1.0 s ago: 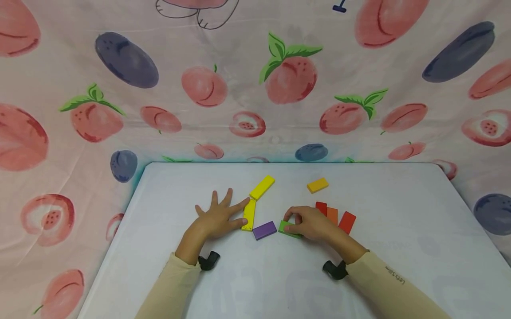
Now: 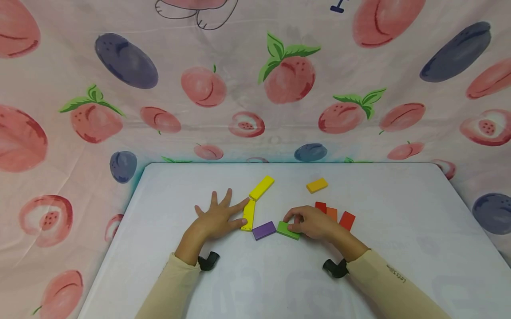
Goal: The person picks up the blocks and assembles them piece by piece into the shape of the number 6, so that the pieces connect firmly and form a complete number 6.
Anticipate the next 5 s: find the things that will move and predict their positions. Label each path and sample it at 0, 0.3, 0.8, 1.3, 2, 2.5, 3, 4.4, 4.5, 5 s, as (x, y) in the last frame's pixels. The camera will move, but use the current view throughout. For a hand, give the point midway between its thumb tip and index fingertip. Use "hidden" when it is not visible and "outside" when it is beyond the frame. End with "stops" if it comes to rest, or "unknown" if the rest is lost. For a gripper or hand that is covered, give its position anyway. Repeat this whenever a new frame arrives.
red block: (347, 222) (347, 222) (347, 222) (347, 222) (347, 222) (347, 222) (347, 221) (325, 246) (322, 248) (313, 253)
right hand: (288, 225) (288, 225) (288, 225) (288, 223) (329, 202) (341, 216) (342, 221) (319, 235) (318, 236) (308, 243)

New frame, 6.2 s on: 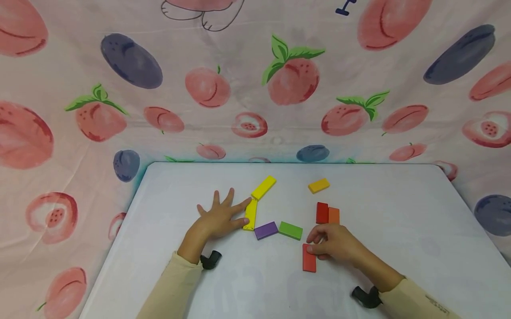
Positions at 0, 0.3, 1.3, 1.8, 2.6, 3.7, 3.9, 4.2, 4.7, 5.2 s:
right hand: (308, 246) (308, 246) (307, 245) (307, 245) (307, 245) (306, 245) (306, 245) (306, 246) (315, 230) (335, 206)

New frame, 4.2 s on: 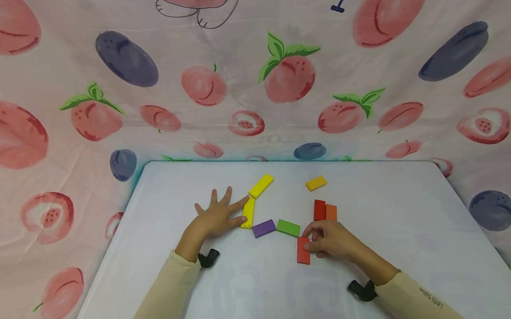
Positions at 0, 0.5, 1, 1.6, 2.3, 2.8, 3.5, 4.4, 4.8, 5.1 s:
orange block: (331, 214) (331, 214) (331, 214) (332, 215) (332, 217) (331, 220) (335, 214) (320, 227) (308, 230) (301, 234)
right hand: (304, 243) (312, 227) (333, 204) (331, 209) (334, 213) (332, 218) (332, 207) (318, 222) (309, 227) (303, 230)

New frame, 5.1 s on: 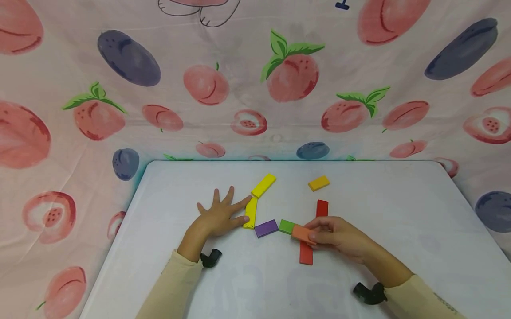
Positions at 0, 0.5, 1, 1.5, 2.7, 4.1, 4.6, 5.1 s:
orange block: (304, 235) (294, 245) (279, 255) (269, 263) (269, 263) (279, 272) (284, 271) (287, 273)
right hand: (306, 230) (298, 240) (284, 252) (272, 260) (274, 267) (284, 281) (291, 282) (296, 283)

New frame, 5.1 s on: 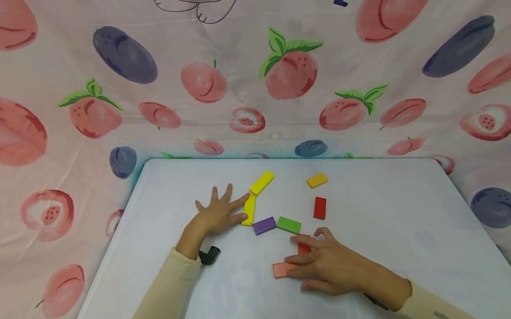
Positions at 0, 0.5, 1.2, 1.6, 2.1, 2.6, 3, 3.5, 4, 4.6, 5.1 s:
right hand: (294, 279) (296, 279) (301, 277) (298, 278) (299, 278) (300, 276) (301, 277) (301, 278) (301, 278) (310, 229) (321, 209)

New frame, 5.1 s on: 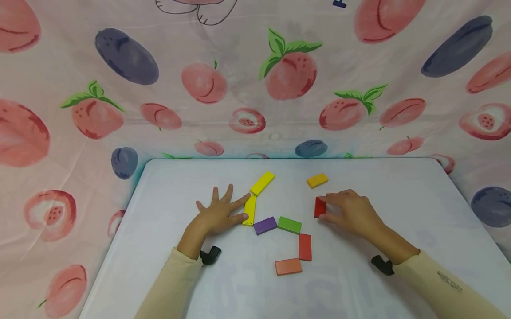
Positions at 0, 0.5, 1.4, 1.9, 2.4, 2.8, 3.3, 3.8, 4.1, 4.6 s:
red block: (320, 207) (320, 207) (318, 209) (309, 216) (289, 226) (278, 233) (265, 241) (260, 252) (259, 256) (258, 258)
right hand: (321, 209) (319, 210) (315, 209) (305, 211) (285, 221) (273, 228) (263, 236) (259, 247) (256, 251) (256, 253)

